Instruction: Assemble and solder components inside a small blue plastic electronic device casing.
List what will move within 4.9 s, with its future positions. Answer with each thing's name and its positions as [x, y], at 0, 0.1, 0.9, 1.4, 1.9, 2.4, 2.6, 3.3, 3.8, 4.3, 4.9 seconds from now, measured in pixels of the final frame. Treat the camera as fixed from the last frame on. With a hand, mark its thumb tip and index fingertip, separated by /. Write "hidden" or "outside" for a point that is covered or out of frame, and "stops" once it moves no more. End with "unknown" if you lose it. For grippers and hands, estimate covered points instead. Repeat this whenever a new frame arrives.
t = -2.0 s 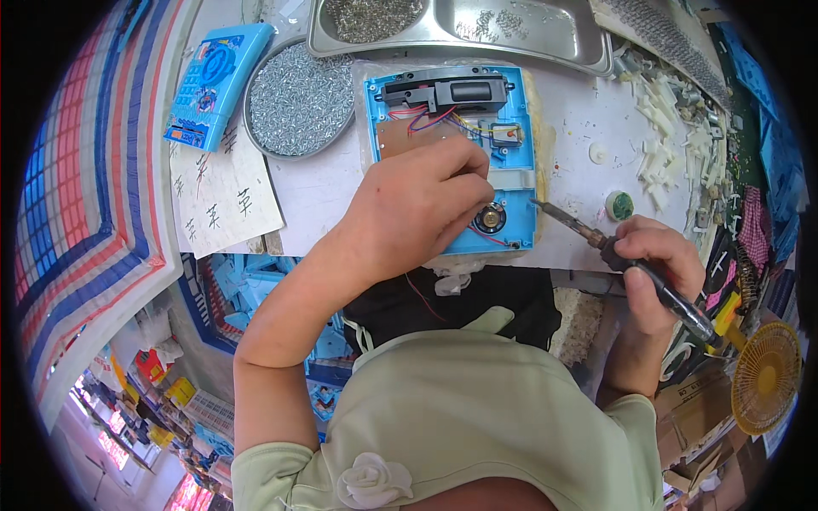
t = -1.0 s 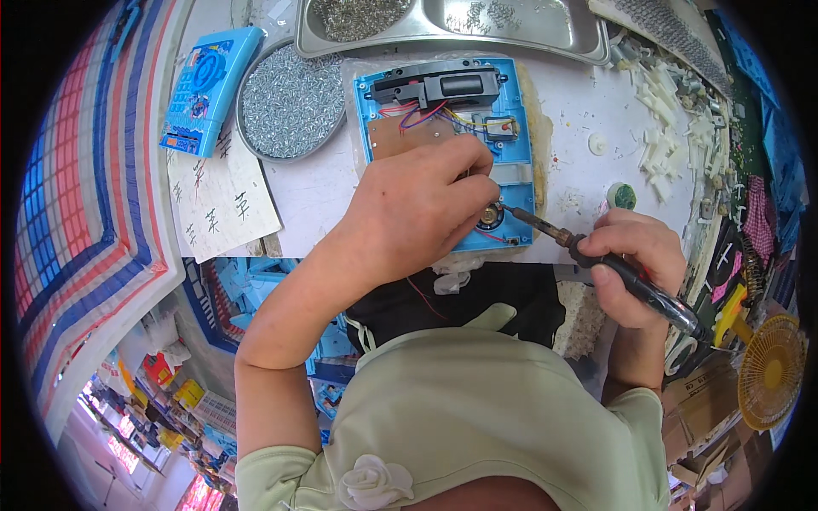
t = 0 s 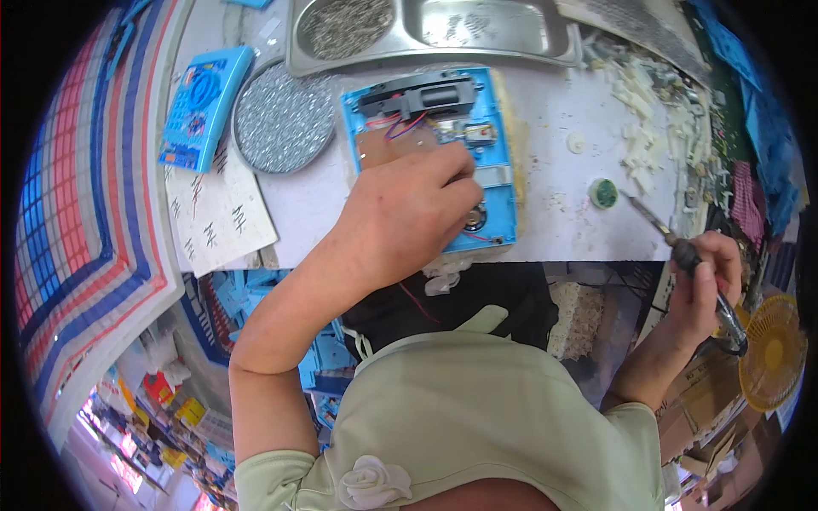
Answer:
black soldering iron: [694, 266] [725, 283] [742, 297] [737, 266] stops
left hand: [454, 209]/[466, 198] [452, 207]/[464, 196] [439, 207]/[452, 189] [434, 212]/[459, 187] [459, 175]/[469, 141] [461, 170]/[473, 136] [461, 175]/[473, 138] [465, 176]/[476, 135] [465, 176]/[480, 136] [468, 173]/[489, 138] [458, 168]/[464, 139]
right hand: [702, 266]/[702, 239] [734, 280]/[737, 262] [745, 296]/[747, 285] [542, 166]/[546, 153] [496, 129]/[517, 131] [499, 127]/[517, 123] [506, 125]/[519, 124] [502, 132]/[517, 132] [512, 124]/[517, 119] [513, 169]/[505, 130] [500, 133]/[513, 133]

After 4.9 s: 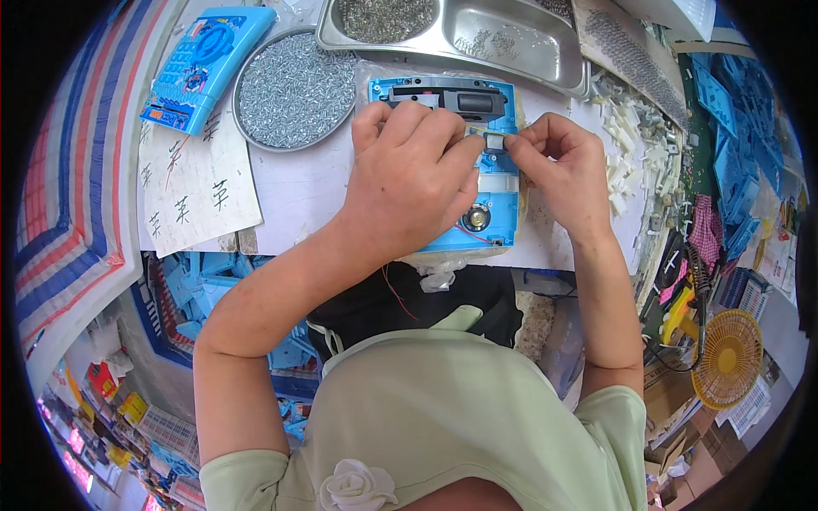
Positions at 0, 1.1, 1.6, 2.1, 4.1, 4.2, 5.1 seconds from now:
blue plastic back cover: hidden hidden [743, 153] hidden [438, 164] [438, 161] [450, 159]
left hand: [464, 171]/[477, 145] [459, 137]/[478, 125] [466, 144]/[478, 135] [491, 174]/[523, 131] [384, 216]/[368, 159] [383, 216]/[368, 160] [395, 262]/[383, 179]
right hand: [504, 145]/[513, 147] [722, 160]/[732, 164] [736, 169]/[738, 170] unknown

